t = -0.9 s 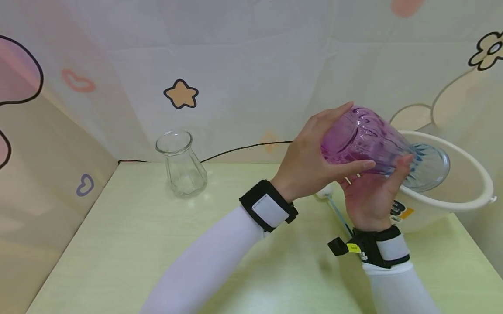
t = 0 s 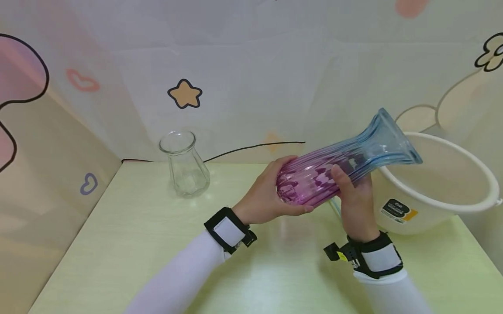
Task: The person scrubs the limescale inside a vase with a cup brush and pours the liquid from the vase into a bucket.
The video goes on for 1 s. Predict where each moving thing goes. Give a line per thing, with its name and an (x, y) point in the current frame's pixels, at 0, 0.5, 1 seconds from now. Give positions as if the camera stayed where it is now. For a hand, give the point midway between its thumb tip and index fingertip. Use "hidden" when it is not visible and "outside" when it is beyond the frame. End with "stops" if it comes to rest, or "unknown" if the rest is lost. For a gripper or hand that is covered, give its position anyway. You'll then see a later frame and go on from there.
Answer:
pink and blue ribbed glass vase: (347, 161) (292, 190) hidden
left hand: (304, 181) (279, 210) unknown
right hand: (335, 158) (285, 184) unknown

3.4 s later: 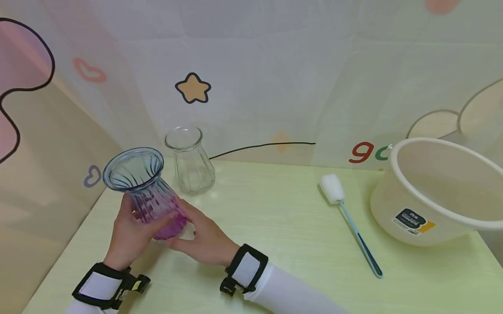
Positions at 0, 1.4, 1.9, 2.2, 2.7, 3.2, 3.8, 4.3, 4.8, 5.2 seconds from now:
pink and blue ribbed glass vase: (148, 194) (134, 186) stops
clear glass vase: (191, 160) (191, 160) (191, 160) (191, 160) (191, 160) (191, 160) (190, 160) (193, 161) (209, 164) (230, 173)
left hand: (168, 196) (137, 204) (179, 211) (196, 189) (190, 159) (193, 148) (200, 147) (204, 148) (222, 150) (242, 159)
right hand: (179, 212) (191, 197) (212, 179) (219, 172) (221, 163) (218, 155) (216, 158) unknown

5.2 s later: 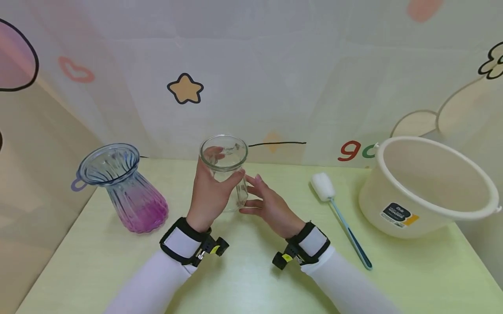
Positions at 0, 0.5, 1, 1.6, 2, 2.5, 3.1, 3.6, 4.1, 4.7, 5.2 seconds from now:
clear glass vase: (226, 173) (250, 187) (280, 209) (291, 224) (288, 226) (286, 229) (284, 233) stops
blue cup brush with white sponge head: (342, 221) (342, 221) (342, 221) (342, 221) (342, 221) (342, 221) (342, 221) (342, 221) (343, 221) (343, 217) (358, 213)
left hand: (237, 159) (263, 175) (291, 198) (301, 212) (299, 214) (296, 217) (295, 222) stops
right hand: (252, 174) (279, 189) (304, 212) (312, 230) (311, 233) (309, 237) (322, 230) (345, 229) (349, 237) (356, 233) (374, 211)

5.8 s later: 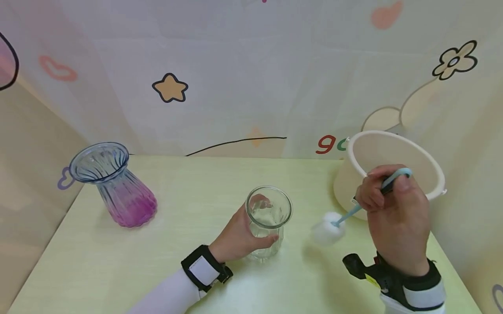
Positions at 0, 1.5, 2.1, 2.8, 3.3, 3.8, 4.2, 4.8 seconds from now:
blue cup brush with white sponge head: (358, 208) (295, 200) (281, 206) (273, 210) (268, 211) (269, 209) (285, 201) (280, 203)
right hand: (380, 179) (335, 179) (312, 183) (297, 185) (279, 187) (286, 183) (312, 178) (304, 183)

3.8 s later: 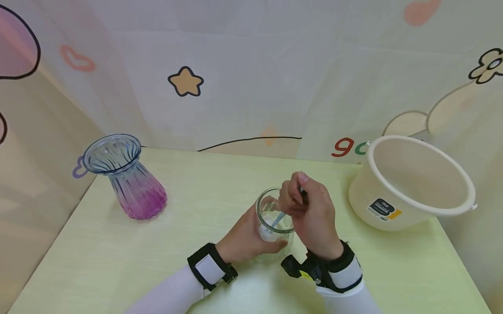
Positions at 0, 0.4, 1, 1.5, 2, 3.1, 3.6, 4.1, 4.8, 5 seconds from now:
blue cup brush with white sponge head: (283, 214) (300, 207) (295, 209) (282, 214) (281, 213) (295, 210) (292, 211) (287, 208) (292, 207) (295, 207)
right hand: (301, 187) (330, 184) (322, 188) (295, 197) (291, 197) (314, 195) (305, 196) (293, 188) (309, 186) (315, 190)

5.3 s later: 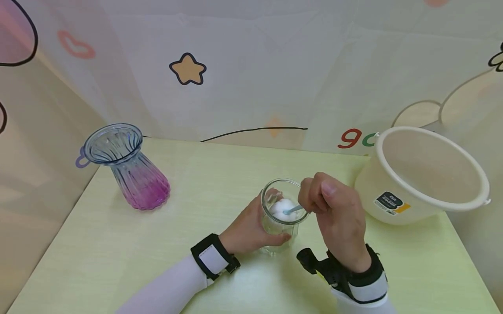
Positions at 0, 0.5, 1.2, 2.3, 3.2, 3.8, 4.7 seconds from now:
right hand: (322, 193) (316, 188) (303, 179) (320, 178) (305, 178) (295, 181) (323, 176)

